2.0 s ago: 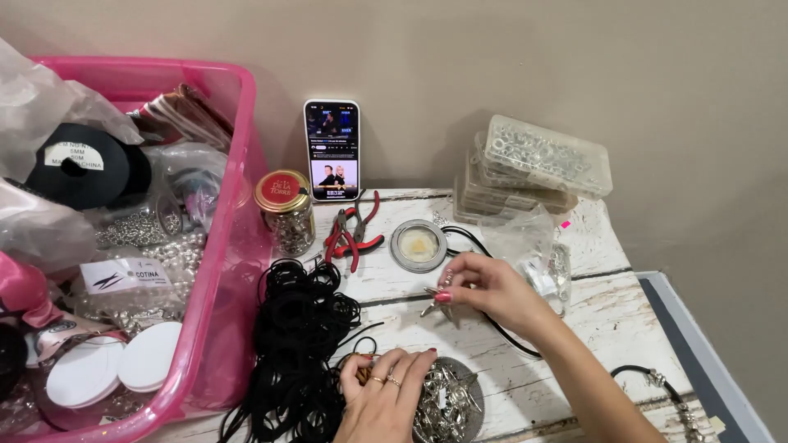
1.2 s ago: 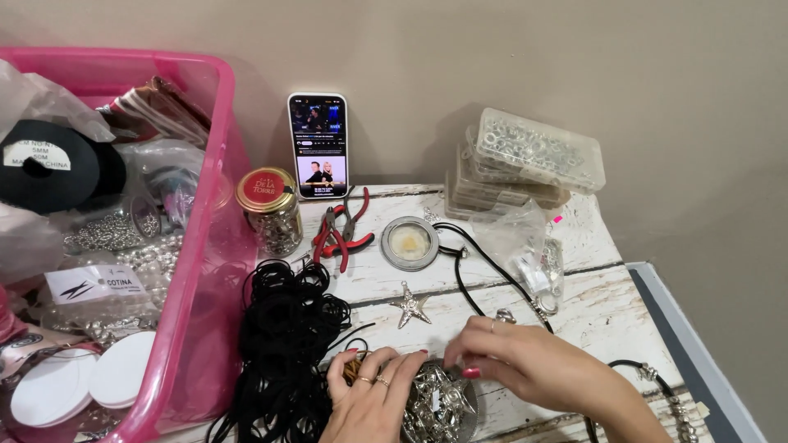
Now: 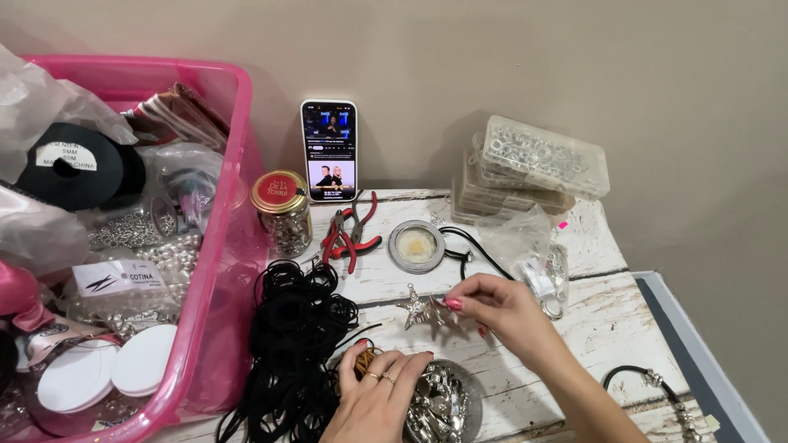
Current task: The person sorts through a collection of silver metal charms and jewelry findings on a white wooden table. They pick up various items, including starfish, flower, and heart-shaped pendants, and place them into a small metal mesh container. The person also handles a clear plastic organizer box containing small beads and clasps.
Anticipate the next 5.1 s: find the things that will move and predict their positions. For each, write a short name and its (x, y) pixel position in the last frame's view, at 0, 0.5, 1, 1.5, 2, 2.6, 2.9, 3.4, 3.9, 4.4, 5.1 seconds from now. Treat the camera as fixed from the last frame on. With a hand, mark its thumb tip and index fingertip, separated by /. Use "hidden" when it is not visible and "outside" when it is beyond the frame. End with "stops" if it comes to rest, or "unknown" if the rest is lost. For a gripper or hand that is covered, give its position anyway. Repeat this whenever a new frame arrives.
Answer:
silver starfish pendant: (415, 308) (415, 308) (415, 308) (389, 285) (396, 289) stops
silver starfish pendant: (437, 313) (420, 309) (404, 303) stops
round metal tin lid: (416, 246) (416, 246) (416, 246) (416, 246) (412, 243) (585, 253) (577, 271) (596, 277) stops
small clear plastic bag of findings: (533, 256) (533, 256) (533, 256) (533, 256) (533, 256) (554, 267) (547, 261) (564, 264) stops
black cord necklace with crescent pendant: (491, 265) (491, 265) (491, 265) (491, 265) (491, 265) (491, 265) (491, 265) (505, 290) (523, 295) (513, 279) (513, 279)
left hand: (423, 421)/(427, 355) (452, 437)/(429, 355) (451, 425)/(430, 358) (415, 388)/(427, 353) (443, 410)/(428, 353) (442, 403)/(429, 354) (454, 431)/(429, 355) (451, 414)/(429, 357) (437, 400)/(429, 353) (424, 415)/(420, 353) (450, 417)/(418, 352)
right hand: (453, 304)/(449, 305) (433, 295)/(429, 292) (454, 310)/(450, 303) (401, 320)/(372, 296) (396, 269)/(397, 220) (565, 255)/(589, 232) (531, 278)/(535, 250) (516, 283)/(504, 257) (516, 292)/(514, 259) (449, 385)/(445, 387) (454, 339)/(466, 342)

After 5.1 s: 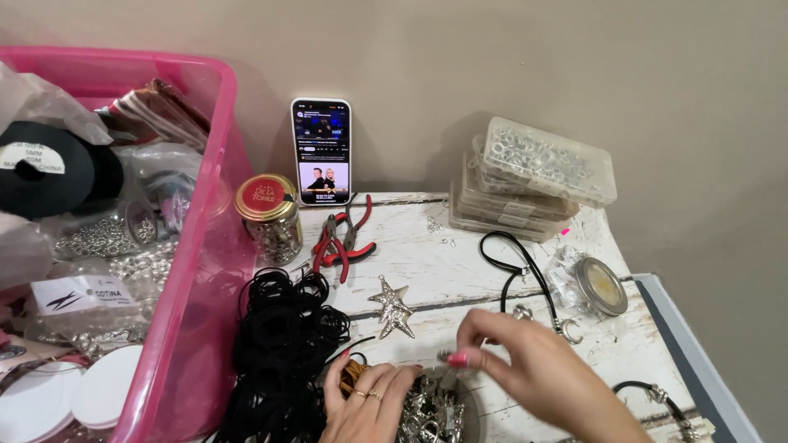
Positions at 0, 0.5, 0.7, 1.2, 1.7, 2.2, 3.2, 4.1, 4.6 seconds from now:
silver flower pendant: (448, 362) (445, 299) stops
small round openwork silver charm: hidden hidden hidden hidden hidden hidden (420, 268) (381, 364) (380, 357)
left hand: (447, 442)/(414, 368) outside/(420, 371) outside/(418, 367) (402, 426)/(410, 372) (400, 424)/(415, 365) (403, 424)/(409, 376) (412, 441)/(417, 360) (356, 372)/(370, 346) (377, 377)/(383, 331)
right hand: (452, 357)/(464, 358) (445, 277)/(439, 281) (471, 272)/(459, 275) outside/(400, 418) outside/(415, 433) (423, 435)/(437, 429) (415, 250)/(410, 254) (398, 376)/(394, 349) (390, 364)/(400, 352)

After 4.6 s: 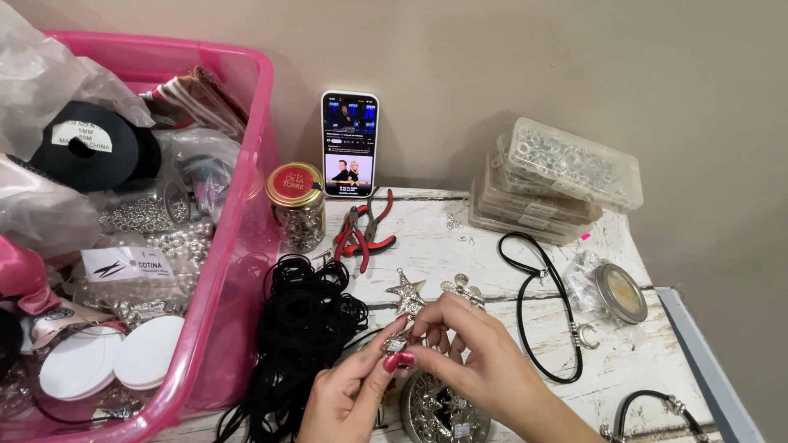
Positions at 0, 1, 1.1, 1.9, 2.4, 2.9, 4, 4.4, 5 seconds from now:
left hand: (395, 361)/(402, 319) (388, 364)/(380, 341) (386, 363)/(376, 344) (378, 361)/(370, 351) (373, 349)/(381, 328) (383, 347)/(398, 360) (377, 365)/(393, 360) (379, 369)/(395, 361) (378, 367)/(384, 356)
right hand: (408, 350)/(417, 339) (411, 357)/(400, 364) (412, 358)/(402, 359) (412, 365)/(404, 349) (414, 336)/(395, 326) (413, 334)/(395, 322) (398, 352)/(402, 344) (403, 351)/(411, 352) (407, 355)/(409, 355)

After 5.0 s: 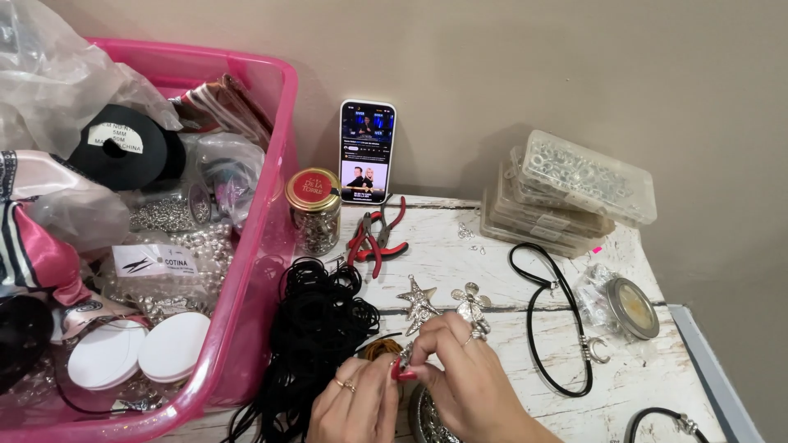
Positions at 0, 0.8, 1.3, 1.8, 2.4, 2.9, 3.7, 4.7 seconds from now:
small round openwork silver charm: (405, 358) (400, 343) (410, 352) (398, 341) (409, 346) (417, 358) (414, 365) (404, 363)
left hand: (391, 370)/(396, 359) (380, 357)/(392, 346) (400, 370)/(407, 351) (379, 355)/(402, 358) (389, 358)/(406, 353) (398, 361)/(417, 365) (404, 371)/(422, 375) (386, 363)/(410, 378)
right hand: (418, 360)/(420, 361) (446, 343)/(444, 331) (421, 360)/(424, 355) (445, 381)/(459, 377) (513, 348)/(554, 342) (430, 363)/(409, 342) (422, 370)/(407, 351) (401, 370)/(398, 353)

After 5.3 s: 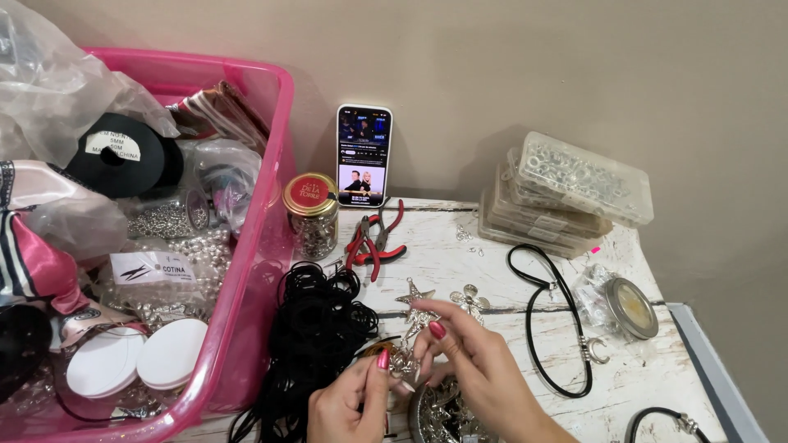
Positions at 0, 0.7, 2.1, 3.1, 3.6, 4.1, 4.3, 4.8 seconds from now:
small round openwork silver charm: (401, 361) (442, 269) stops
silver broad-petaled flower pendant: hidden hidden (427, 373) (422, 368) (419, 367) (423, 369) (405, 353) (415, 358)
left hand: (381, 364)/(399, 367) (429, 415)/(440, 358) (413, 382)/(415, 352) (410, 379)/(413, 367) (403, 380)/(406, 368) (400, 383)/(409, 373) (390, 365)/(390, 355) (397, 365)/(398, 359)
right hand: (435, 329)/(409, 309) (439, 256)/(436, 258) (447, 374)/(433, 361) (429, 371)/(436, 360) (426, 368)/(429, 358) (439, 357)/(441, 365) (454, 360)/(460, 354) (505, 357)/(515, 356)

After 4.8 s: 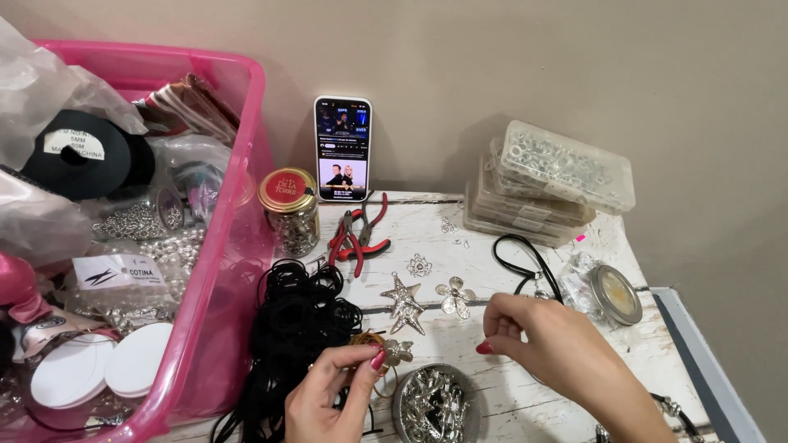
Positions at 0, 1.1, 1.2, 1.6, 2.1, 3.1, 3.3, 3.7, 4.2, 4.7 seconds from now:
silver broad-petaled flower pendant: (395, 352) (410, 359) (413, 347) (421, 330) (409, 363) (395, 358) (394, 371) (394, 370) (398, 365) (394, 372)
left hand: (378, 360)/(379, 353) (385, 365)/(394, 352) (384, 363)/(395, 349) (388, 365)/(401, 339) (389, 370)/(390, 356) (377, 365)/(382, 356) (376, 361)/(379, 371) (373, 364)/(386, 358) (407, 380)/(389, 337) (407, 384)/(393, 337)
right hand: (487, 347)/(498, 346) (427, 359)/(405, 346) (434, 351)/(411, 335) (437, 338)/(423, 321) (432, 354)/(411, 352) (400, 370)/(400, 383) (409, 391)/(403, 380) (410, 362)/(407, 375) (414, 353)/(409, 364) (413, 365)/(410, 377)

